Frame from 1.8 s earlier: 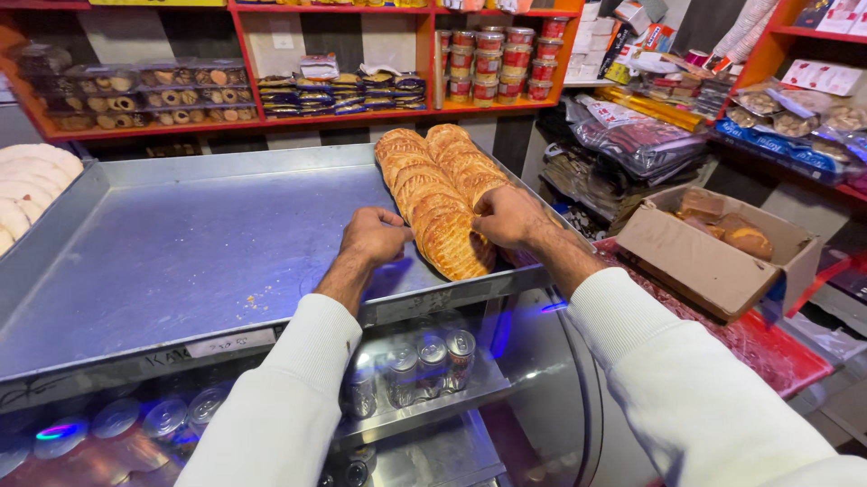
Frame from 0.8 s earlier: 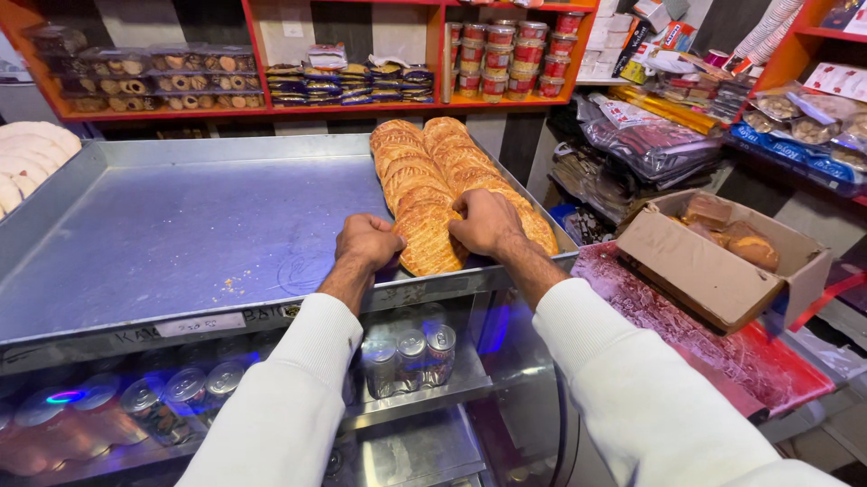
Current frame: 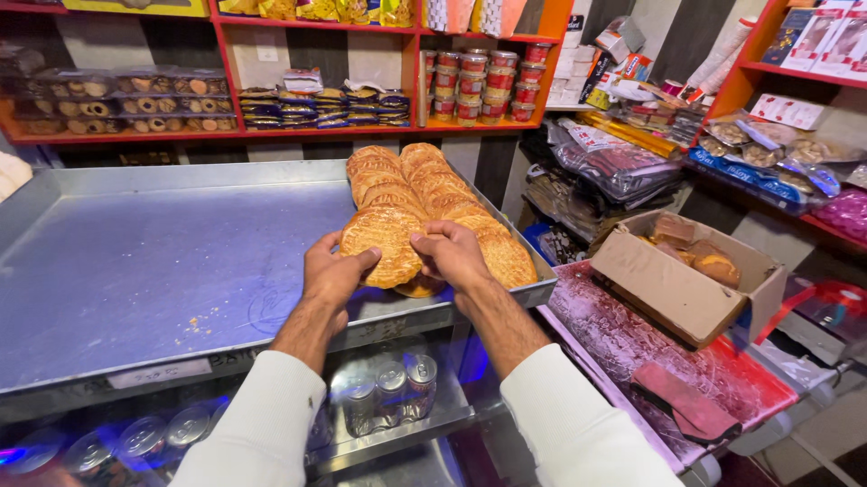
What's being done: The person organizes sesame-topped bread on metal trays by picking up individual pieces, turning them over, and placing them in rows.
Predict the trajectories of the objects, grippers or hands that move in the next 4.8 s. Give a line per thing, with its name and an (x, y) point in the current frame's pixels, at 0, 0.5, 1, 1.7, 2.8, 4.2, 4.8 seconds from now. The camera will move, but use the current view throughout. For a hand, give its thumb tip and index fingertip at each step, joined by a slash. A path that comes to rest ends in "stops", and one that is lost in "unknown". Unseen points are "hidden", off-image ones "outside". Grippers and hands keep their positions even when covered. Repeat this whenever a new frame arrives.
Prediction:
round sesame-topped flatbread: (383, 248) (382, 243) (385, 242) (395, 236) (392, 210) (396, 231) (389, 237)
left hand: (387, 250)/(358, 231) (377, 243)/(350, 225) (385, 252)/(354, 228) (387, 252)/(357, 219) (374, 216)/(351, 185) (379, 246)/(345, 202) (359, 239)/(346, 195)
right hand: (413, 239)/(419, 230) (411, 241)/(416, 232) (412, 248)/(420, 232) (413, 247)/(423, 237) (421, 214)/(424, 204) (423, 234)/(423, 219) (403, 252)/(419, 235)

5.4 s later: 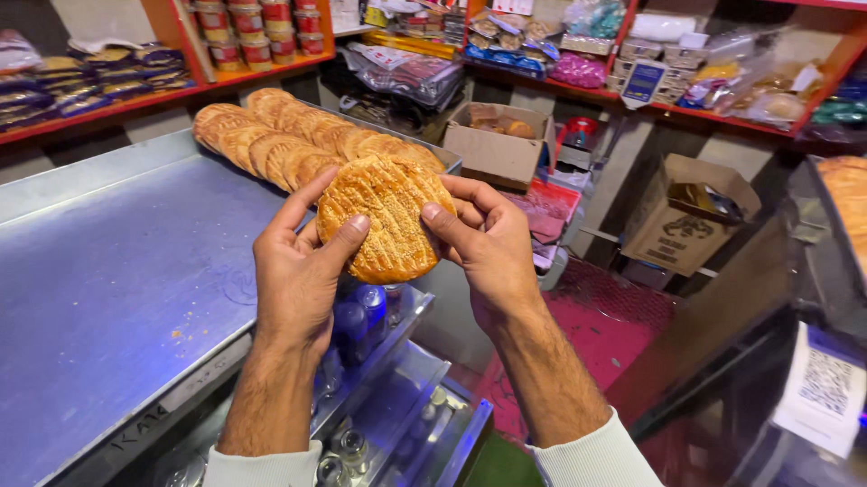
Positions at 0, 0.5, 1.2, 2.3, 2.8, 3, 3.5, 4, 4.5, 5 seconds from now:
round sesame-topped flatbread: (385, 219) (488, 271) (857, 439) outside outside outside outside outside outside outside
left hand: (366, 216)/(333, 169) (469, 268)/(442, 212) (845, 413)/(818, 333) outside outside outside outside outside outside outside
right hand: (422, 209)/(433, 183) (530, 266)/(541, 234) outside outside outside outside outside outside outside outside

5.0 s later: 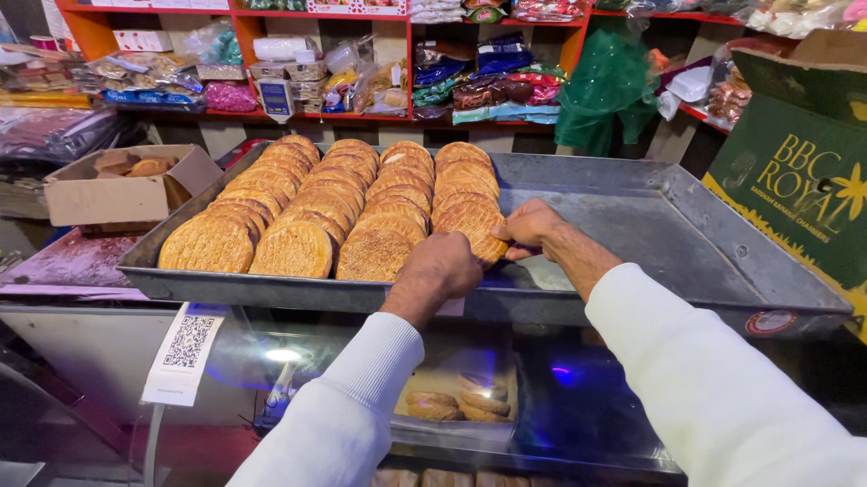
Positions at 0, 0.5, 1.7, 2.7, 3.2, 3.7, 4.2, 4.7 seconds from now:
left hand: (478, 263)/(459, 262) (477, 254)/(467, 262) (495, 273)/(472, 301) (462, 252)/(458, 242) (465, 263)/(452, 222) (456, 265)/(445, 209) (454, 267)/(449, 214) (457, 260)/(446, 216)
right hand: (492, 231)/(499, 232) (493, 236)/(496, 236) (491, 244)/(499, 234) (482, 222)/(503, 220) (494, 201)/(507, 212) (498, 179)/(498, 205) (508, 167)/(506, 190) (511, 195)/(514, 214)

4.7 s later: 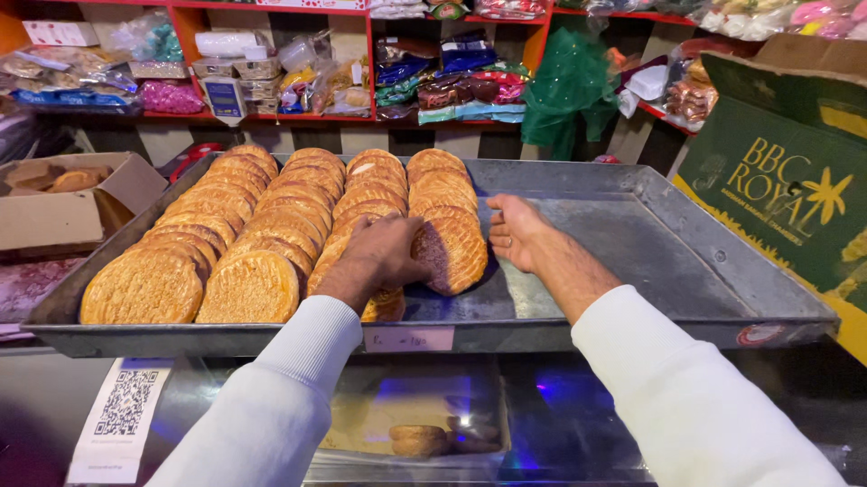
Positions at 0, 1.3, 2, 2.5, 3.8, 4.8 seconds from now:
round sesame-topped flatbread: (450, 252) (463, 277) (463, 277) (463, 277) hidden hidden
left hand: (436, 276)/(421, 227) (455, 275)/(457, 257) (392, 288)/(398, 324) (325, 361)/(309, 343) outside outside
right hand: (487, 201)/(490, 220) (518, 261)/(501, 257) (499, 281)/(511, 325) (433, 333)/(420, 314) outside outside

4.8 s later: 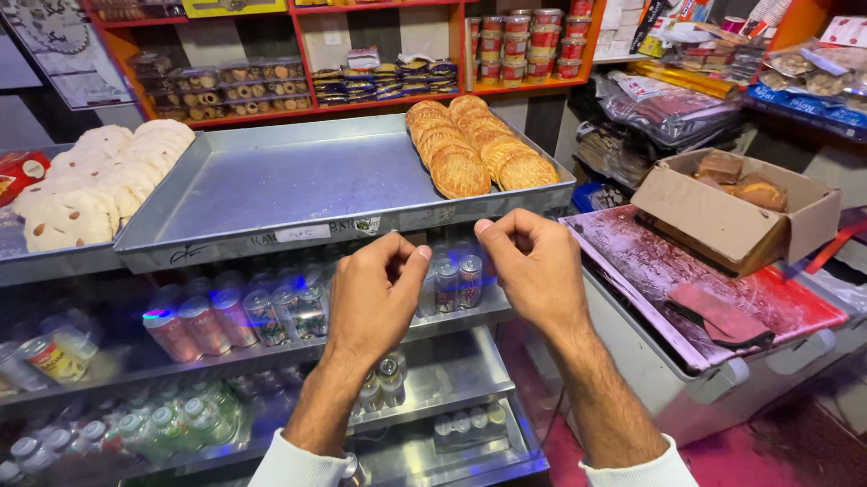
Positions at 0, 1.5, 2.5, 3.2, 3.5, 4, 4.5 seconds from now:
round sesame-topped flatbread: (461, 174) (458, 186) (451, 158) (439, 167) (437, 162) (437, 157) (439, 164)
left hand: (422, 250)/(421, 271) (438, 187)/(433, 182) (428, 163)/(423, 157) (430, 162)/(417, 149) (435, 168)/(415, 152) (429, 160)/(408, 146) (423, 163)/(412, 156)
right hand: (482, 225)/(481, 247) (480, 174)/(487, 165) (459, 148)/(463, 143) (443, 155)/(465, 151) (443, 160)/(457, 152) (447, 155)/(456, 147) (460, 150)/(467, 144)

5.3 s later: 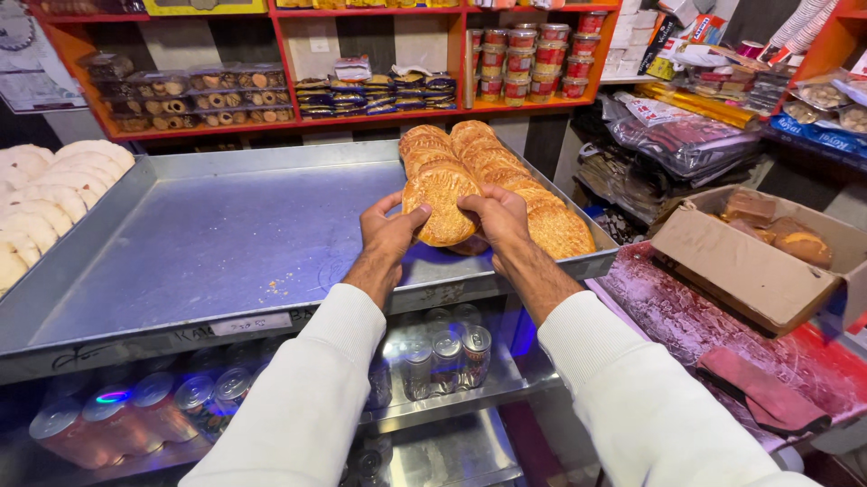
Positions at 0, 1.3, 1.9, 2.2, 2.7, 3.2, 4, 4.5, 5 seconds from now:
round sesame-topped flatbread: (442, 206) (460, 211) (471, 224) (486, 244) (529, 313) (596, 451) hidden hidden hidden
left hand: (433, 206)/(412, 191) (448, 219)/(423, 194) (458, 233)/(433, 200) (471, 251)/(454, 213) (504, 318)/(500, 264) (576, 409)/(564, 332) unknown
right hand: (461, 201)/(466, 196) (477, 206)/(481, 193) (488, 222)/(498, 208) (504, 246)/(520, 232) (548, 326)/(582, 312) outside/(656, 480) unknown

